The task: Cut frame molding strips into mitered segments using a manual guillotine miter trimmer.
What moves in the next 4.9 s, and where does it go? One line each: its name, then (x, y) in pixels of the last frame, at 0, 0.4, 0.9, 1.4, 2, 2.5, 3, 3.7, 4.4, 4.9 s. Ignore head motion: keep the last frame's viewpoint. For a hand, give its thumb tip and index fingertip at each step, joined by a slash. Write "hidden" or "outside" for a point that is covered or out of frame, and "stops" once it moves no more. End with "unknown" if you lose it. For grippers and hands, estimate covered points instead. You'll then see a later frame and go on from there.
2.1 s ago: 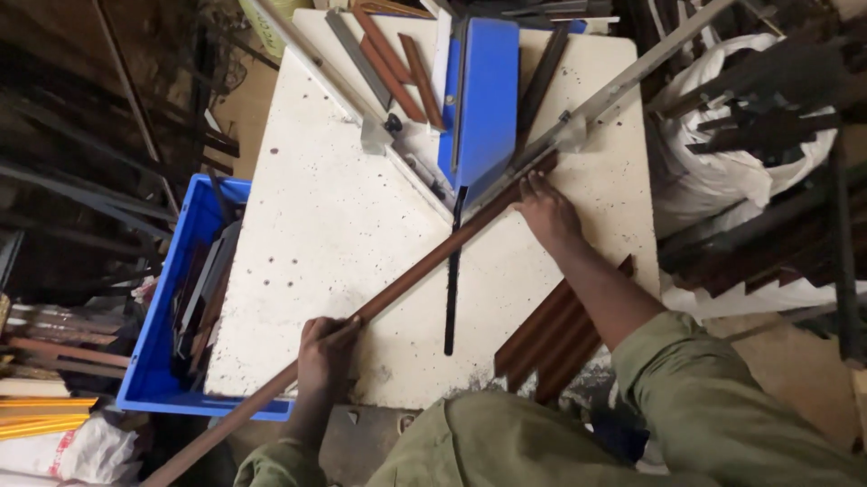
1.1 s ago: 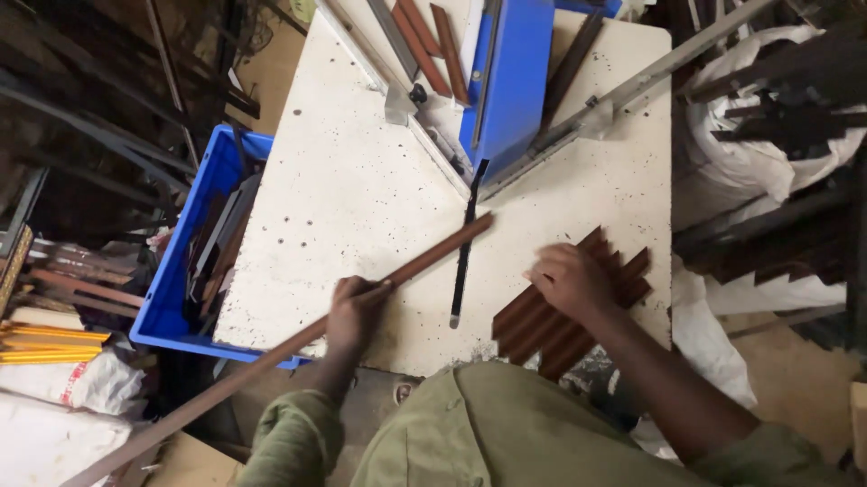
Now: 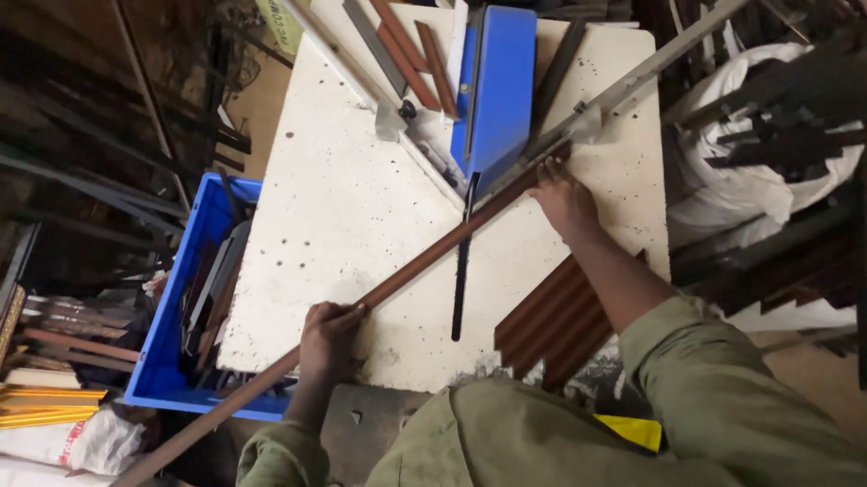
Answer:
long brown molding strip: (341, 319) (312, 338) (283, 384) (298, 396) (361, 326) (325, 324) (249, 380) (346, 346) (326, 329) (249, 385)
short brown mitered molding segment: hidden hidden hidden hidden hidden hidden (518, 226) (549, 289) stops
short brown mitered molding segment: hidden (527, 188) (542, 299) (548, 306) stops
left hand: (361, 319)/(365, 307) (363, 317)/(366, 304) (361, 335)/(360, 326) (396, 350)/(405, 332) (335, 358)/(338, 339) (342, 326)/(347, 315) (344, 329)/(347, 318) (396, 321)/(404, 306) (348, 329)/(353, 316) (349, 325)/(351, 312)
right hand: (527, 193)/(544, 163) (527, 191)/(543, 172) (529, 284)/(535, 276) (506, 289)/(500, 271) (513, 220)/(527, 184) (516, 198)/(537, 162) (527, 214)/(534, 206) (501, 251)/(504, 222) (514, 203)/(537, 167) (516, 205)/(531, 192)

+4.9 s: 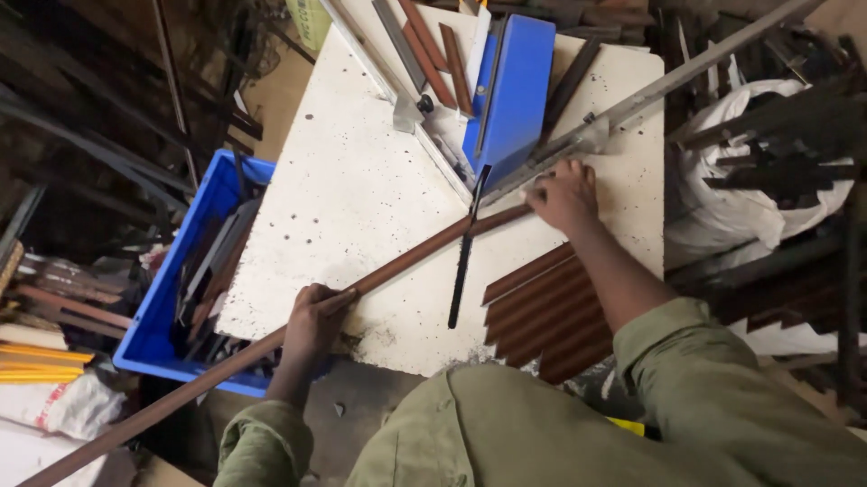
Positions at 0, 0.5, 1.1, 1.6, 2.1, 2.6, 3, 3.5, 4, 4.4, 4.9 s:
long brown molding strip: (251, 354) (320, 340) (377, 291) (386, 271) (327, 330) (433, 281) (451, 247) (465, 220) (418, 263) (499, 247) (516, 200)
short brown mitered molding segment: hidden hidden hidden hidden hidden hidden hidden hidden (541, 224) (571, 237) (571, 237)
short brown mitered molding segment: hidden hidden hidden hidden (546, 241) (568, 253) stops
short brown mitered molding segment: (528, 208) (573, 264) stops
left hand: (352, 304)/(355, 292) (424, 286)/(430, 274) (352, 319)/(356, 301) (357, 301)/(358, 288) (352, 325)/(354, 312) (434, 291)/(443, 274) (378, 305)/(385, 288) (391, 279)/(391, 271) (384, 297)/(391, 283) (455, 272)/(458, 264) (380, 286)/(379, 277)
right hand: (524, 199)/(539, 188) (506, 255)/(506, 232) (531, 198)/(550, 170) (536, 187)/(558, 172) (538, 249)/(535, 230) (515, 236)/(525, 208) (539, 205)/(550, 179) (544, 179)/(566, 161) (571, 221)/(560, 210) (564, 291)/(564, 257) (528, 207)/(546, 176)

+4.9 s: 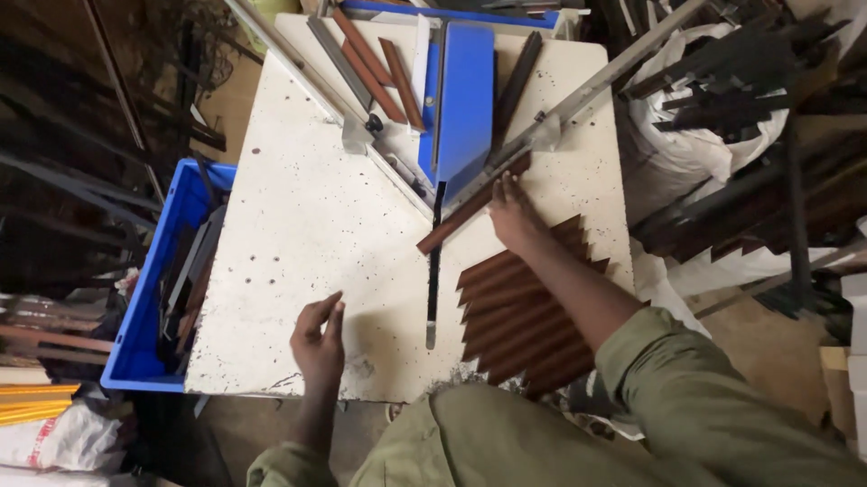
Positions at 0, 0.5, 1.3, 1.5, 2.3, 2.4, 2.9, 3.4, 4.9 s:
long brown molding strip: (474, 203) (475, 181) (478, 182) (483, 198) (407, 189) (415, 180) (420, 152) (413, 151) (323, 225)
short brown mitered molding segment: (520, 250) (520, 250) (520, 250) (520, 250) (520, 250) (520, 250) (520, 250) (520, 250) (427, 195)
left hand: (342, 304)/(341, 294) (311, 307)/(308, 296) (308, 318)/(304, 307) (312, 315)/(309, 303) (433, 207)/(424, 179) (425, 201)/(423, 170) (441, 199)/(411, 146) (422, 174)/(418, 144) (420, 212)/(425, 181)
right hand: (486, 209)/(500, 177) (495, 193)/(518, 155) (525, 181)/(530, 171) (540, 193)/(530, 181) (612, 289)/(614, 264) (626, 302)/(629, 281) (617, 278)/(614, 254) (577, 214)/(570, 194) (616, 283)/(613, 266)

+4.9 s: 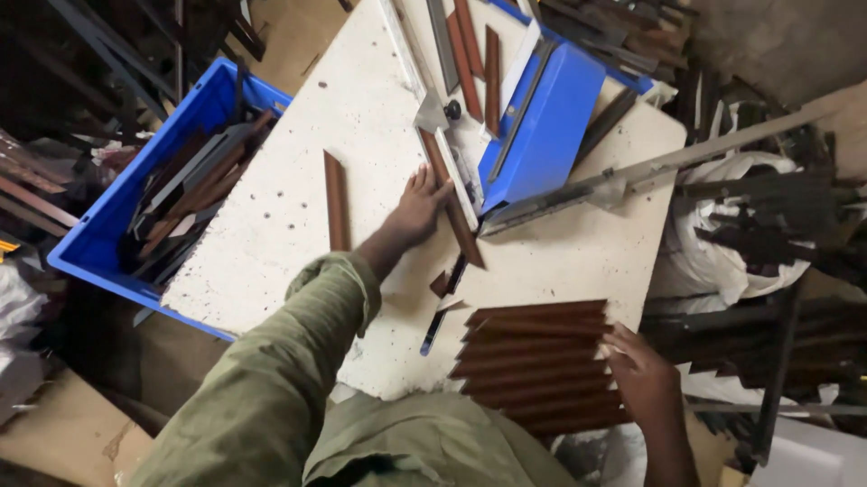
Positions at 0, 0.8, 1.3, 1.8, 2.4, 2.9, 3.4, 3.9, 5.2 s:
short brown mitered molding segment: (451, 199) (461, 151) (373, 222) (327, 191) stops
short brown mitered molding segment: (536, 314) (536, 314) (580, 286) (456, 213) (468, 171) (468, 160) (356, 227) (343, 183) (343, 183)
short brown mitered molding segment: (535, 329) (535, 329) (535, 329) (535, 329) (535, 329) (535, 329) (568, 308) (462, 239) (462, 161)
short brown mitered molding segment: (534, 344) (534, 344) (534, 344) (534, 344) (534, 344) (534, 344) (534, 344) (534, 344) (548, 291)
left hand: (431, 206)/(446, 176) (462, 178)/(461, 134) (369, 217)/(385, 209) (448, 229)/(451, 196) (462, 200)/(456, 145) (466, 164)/(467, 141) (342, 221)/(370, 213) (447, 237)/(447, 207) (463, 171)/(458, 155)
right hand: (604, 348)/(606, 330) (590, 305)/(595, 278) (605, 310)/(604, 288) (527, 289)/(529, 271) (613, 321)/(619, 305) (586, 289)/(590, 267) (606, 301)/(608, 290) (509, 277)/(508, 263) (597, 302)/(589, 282)

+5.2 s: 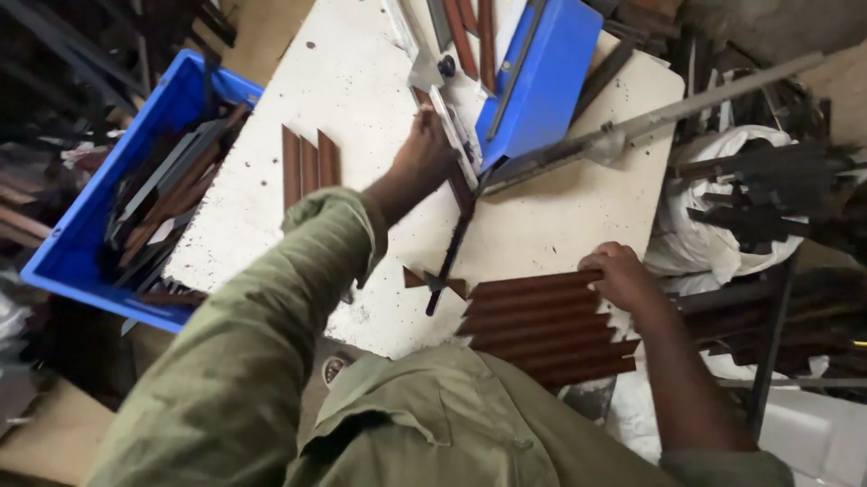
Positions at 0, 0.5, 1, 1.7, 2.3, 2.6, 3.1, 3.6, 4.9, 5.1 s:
short brown mitered molding segment: (443, 149) (364, 219) (338, 175) stops
short brown mitered molding segment: (536, 284) (558, 293) (437, 204) (451, 158) (440, 157) (440, 161) (342, 211) (321, 209) stops
short brown mitered molding segment: (534, 302) (534, 302) (534, 302) (534, 302) (534, 302) (534, 308) (556, 284) (452, 185) (458, 167) (454, 162)
left hand: (446, 159)/(441, 142) (360, 236)/(378, 215) (423, 225)/(431, 185) (453, 184)/(440, 123) (433, 175)/(445, 140) (446, 215)/(443, 149) (339, 242)/(373, 223) (440, 214)/(438, 182) (457, 182)/(449, 132) (457, 173)/(448, 124)
right hand: (592, 289)/(583, 268) (602, 307)/(607, 292) (522, 276)/(522, 256) (626, 322)/(629, 305) (586, 299)/(586, 280) (588, 313)/(587, 290) (593, 308)/(598, 297) (525, 279)/(526, 264) (615, 337)/(616, 326) (618, 337)/(619, 325)

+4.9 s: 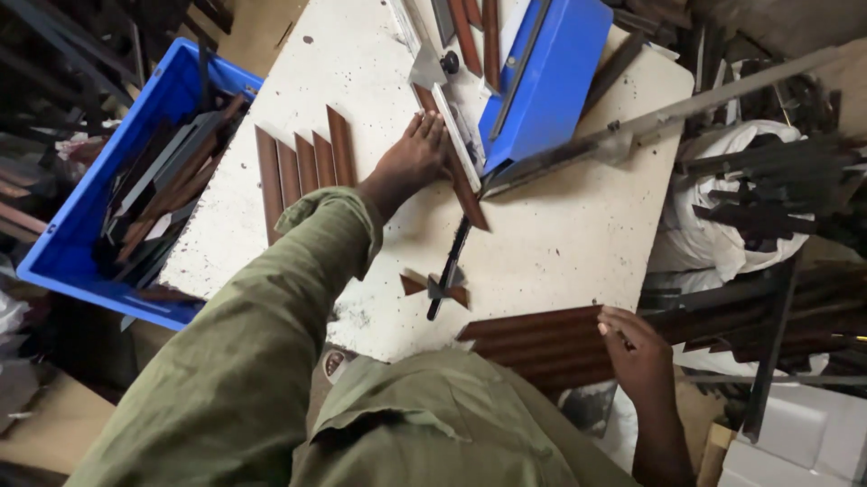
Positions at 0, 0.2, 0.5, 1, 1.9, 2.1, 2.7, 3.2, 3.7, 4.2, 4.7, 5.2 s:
short brown mitered molding segment: (451, 158) (447, 153) (447, 149) (432, 178) (339, 138) stops
short brown mitered molding segment: (530, 322) (530, 322) (530, 322) (526, 343) (432, 174) (432, 175) (442, 158) (441, 126) (406, 161) (356, 125) stops
short brown mitered molding segment: (539, 340) (539, 340) (539, 340) (539, 340) (539, 340) (539, 340) (539, 340) (539, 340) (534, 307) (426, 188) (438, 145) (436, 120)
left hand: (450, 174)/(442, 124) (450, 166)/(442, 116) (444, 165)/(445, 123) (434, 187)/(452, 176) (423, 203)/(428, 171) (417, 186)/(432, 155) (439, 174)/(430, 123) (446, 140)/(435, 91) (404, 172)/(417, 165) (424, 208)/(417, 175) (428, 161)/(429, 115) (441, 155)/(433, 94)
right hand: (602, 326)/(603, 316) (605, 326)/(606, 315) (587, 317)/(586, 295) (590, 338)/(590, 327) (515, 260)/(514, 244) (562, 301)/(564, 287) (578, 298)/(576, 287) (580, 303)/(580, 282) (584, 314)/(584, 293) (483, 257)/(485, 239) (579, 295)/(582, 286) (590, 296)/(592, 284)

